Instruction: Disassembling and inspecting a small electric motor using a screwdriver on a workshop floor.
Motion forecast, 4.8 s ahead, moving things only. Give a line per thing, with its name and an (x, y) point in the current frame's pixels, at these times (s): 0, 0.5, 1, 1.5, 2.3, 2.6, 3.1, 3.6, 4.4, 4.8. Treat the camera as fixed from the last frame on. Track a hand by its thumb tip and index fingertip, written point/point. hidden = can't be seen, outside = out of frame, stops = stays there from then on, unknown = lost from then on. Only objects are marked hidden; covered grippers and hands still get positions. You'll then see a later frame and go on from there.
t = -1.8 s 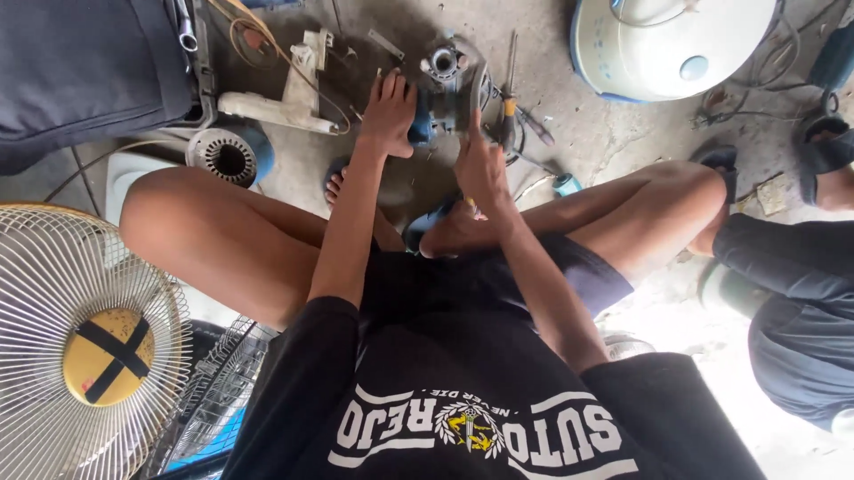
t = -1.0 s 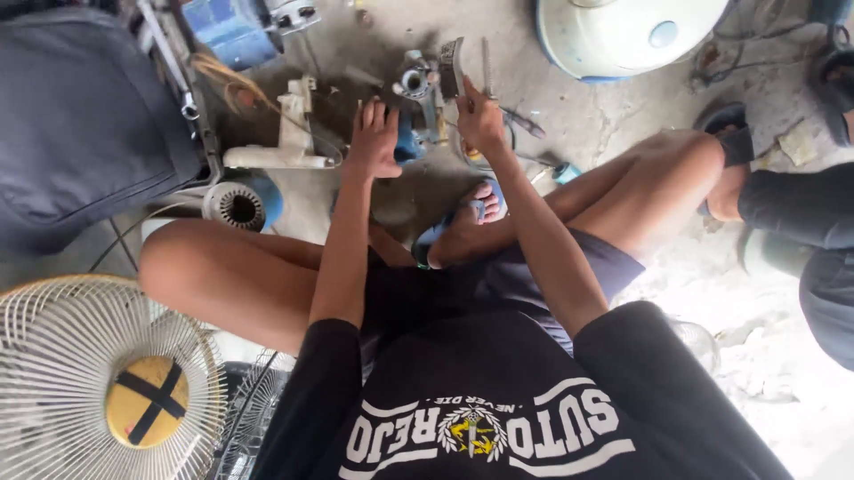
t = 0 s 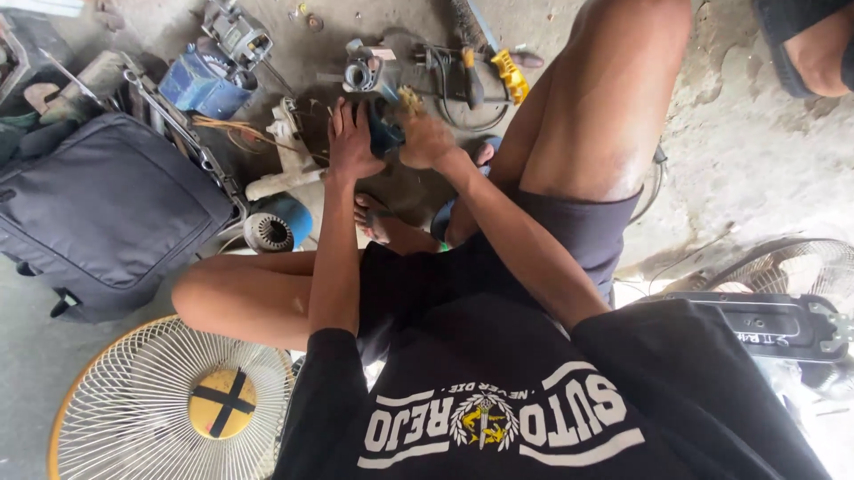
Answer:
blue electric pump motor: (378, 123) (376, 119) (380, 123) (378, 121) (394, 113) (389, 117) (338, 105) (321, 101) (336, 99) (341, 100)
wire brush with yellow handle: (491, 48) (491, 48) (491, 48) (491, 48) (489, 44) (487, 52) (412, 91) (364, 114) (334, 73) (359, 87)
left hand: (379, 160)/(363, 103) (381, 162)/(365, 101) (385, 168)/(364, 103) (382, 163)/(361, 102) (389, 150)/(372, 97) (402, 144)/(370, 103) (322, 87)/(310, 72) (290, 94)/(285, 81) (321, 95)/(305, 79) (333, 90)/(315, 73)
right hand: (408, 149)/(400, 112) (402, 135)/(398, 87) (421, 135)/(419, 120) (425, 111)/(422, 92) (494, 82)/(508, 64) (469, 72)/(501, 66) (418, 118)/(426, 96) (376, 138)/(376, 119) (355, 116)/(353, 88) (377, 119)/(372, 95)

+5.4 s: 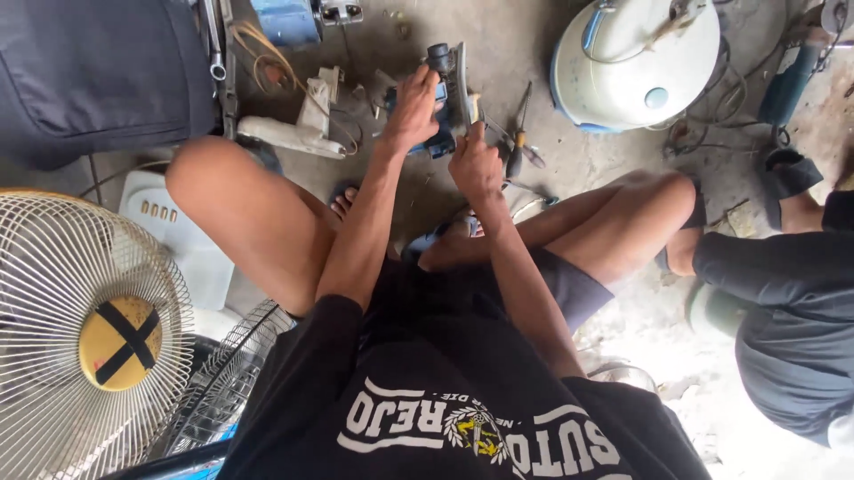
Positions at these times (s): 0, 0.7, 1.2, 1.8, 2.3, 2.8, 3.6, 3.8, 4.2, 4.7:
wire brush with yellow handle: (468, 115) (463, 141) (471, 115) (463, 120) (468, 160) (466, 160) (473, 117) (477, 119) (472, 131) (469, 118)
left hand: (429, 106)/(435, 83) (429, 107)/(438, 85) (435, 106)/(444, 84) (429, 102)/(434, 80) (424, 109)/(435, 86) (432, 110)/(442, 84) (443, 104)/(451, 79) (441, 109)/(455, 87) (437, 105)/(449, 83) (435, 105)/(446, 80)
right hand: (462, 146)/(474, 133) (465, 169)/(478, 157) (465, 148)/(482, 128) (461, 154)/(481, 132) (464, 177)/(479, 158) (464, 190)/(482, 165) (470, 149)/(490, 127) (472, 158)/(492, 137) (466, 168)/(487, 149) (466, 153)/(482, 140)

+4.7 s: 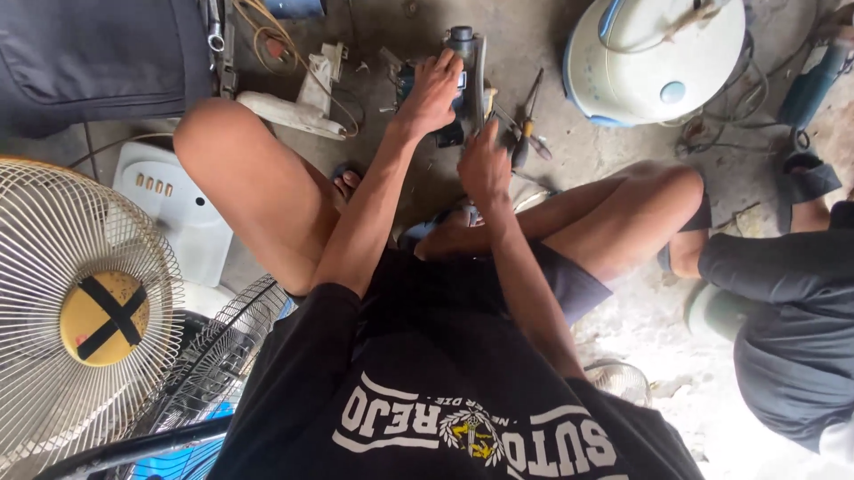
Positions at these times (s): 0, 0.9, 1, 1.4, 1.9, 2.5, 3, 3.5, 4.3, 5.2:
wire brush with yellow handle: (479, 109) (478, 112) (478, 97) (479, 90) (484, 93) (471, 142) (466, 145) (479, 133) (486, 119) (479, 125)
right hand: (473, 145)/(491, 133) (467, 148)/(489, 132) (469, 132)/(489, 117) (470, 127)/(496, 107) (476, 128)/(494, 112) (467, 166)/(488, 143) (462, 170)/(479, 144) (472, 164)/(493, 148) (476, 151)/(498, 132) (472, 151)/(493, 133)

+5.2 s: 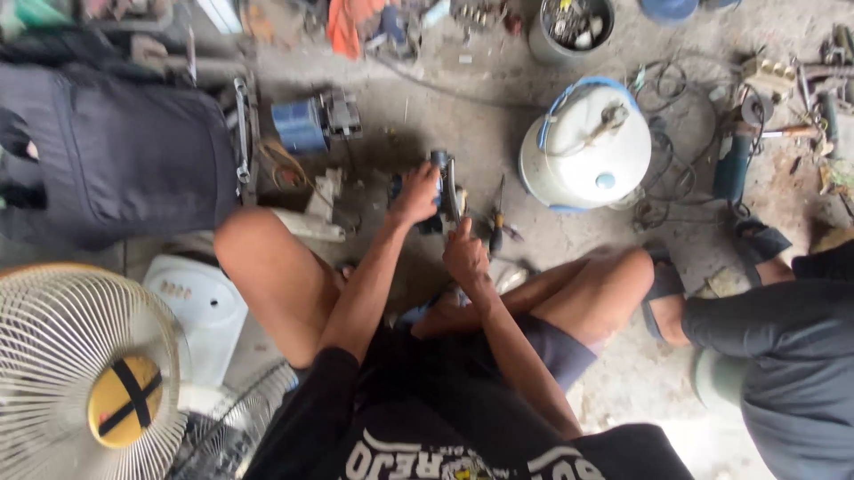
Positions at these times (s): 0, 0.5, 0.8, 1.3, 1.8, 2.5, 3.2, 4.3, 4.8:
wire brush with yellow handle: (455, 216) (452, 235) (454, 184) (458, 199) (451, 209) (455, 210) (451, 207) (451, 229) (453, 231)
right hand: (452, 237)/(468, 222) (448, 254)/(465, 238) (450, 210)/(469, 197) (452, 220)/(470, 207) (446, 233)/(466, 218) (448, 236)/(465, 223) (449, 235)/(468, 218) (448, 250)/(464, 237) (448, 258)/(466, 237)

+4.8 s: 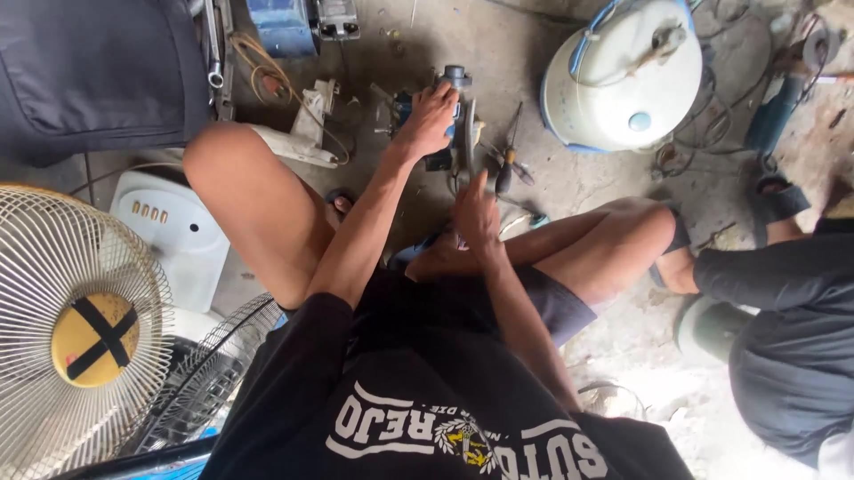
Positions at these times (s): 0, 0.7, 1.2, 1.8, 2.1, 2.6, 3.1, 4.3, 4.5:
blue electric pump motor: (440, 127) (438, 123) (440, 121) (437, 122) (432, 116) (433, 127) (430, 141) (447, 152) (437, 167)
wire brush with yellow handle: (471, 165) (472, 129) (474, 149) (466, 174) (457, 119) (533, 166) (502, 174) (513, 185) (517, 189)
left hand: (440, 126)/(454, 100) (435, 119)/(442, 96) (438, 119)/(450, 91) (433, 120)/(445, 92) (432, 116)/(439, 85) (422, 126)/(430, 104) (418, 153)/(433, 128) (437, 159)/(446, 134) (434, 169)/(432, 148)
right hand: (463, 197)/(486, 173) (465, 153)/(481, 140) (466, 177)/(482, 165) (460, 194)/(482, 173) (456, 152)/(474, 137) (518, 184)/(527, 190) (486, 188)/(499, 190) (497, 199)/(507, 201) (500, 202)/(512, 203)

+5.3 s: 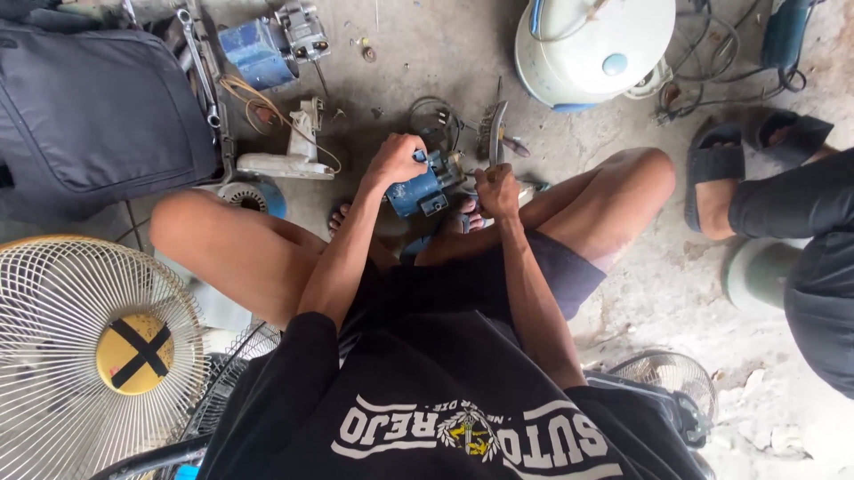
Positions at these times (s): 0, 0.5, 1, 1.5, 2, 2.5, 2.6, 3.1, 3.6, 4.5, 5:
blue electric pump motor: (420, 183) (413, 172) (390, 143) (383, 125) (379, 121) (380, 110) (382, 112) (383, 101) (381, 94) (380, 106) (378, 95)
wire brush with yellow handle: (494, 157) (481, 145) (427, 93) (386, 79) (390, 79) (388, 110) (387, 106) (391, 105) (392, 87) (398, 103) (399, 98)
left hand: (424, 167)/(424, 155) (423, 159)/(424, 144) (391, 114)/(376, 104) (375, 131)/(369, 106) (371, 123)/(357, 106) (366, 95)/(357, 87) (366, 96)/(357, 87) (385, 128)/(351, 79) (386, 127)/(346, 75) (389, 135)/(348, 85) (391, 130)/(349, 82)
right hand: (476, 169)/(489, 173) (452, 167)/(479, 165) (410, 115)/(440, 107) (392, 102)/(413, 79) (387, 96)/(408, 79) (397, 140)/(407, 119) (393, 136)/(399, 112) (397, 132)/(399, 114) (405, 119)/(403, 93) (409, 121)/(410, 110) (408, 122)/(408, 110)

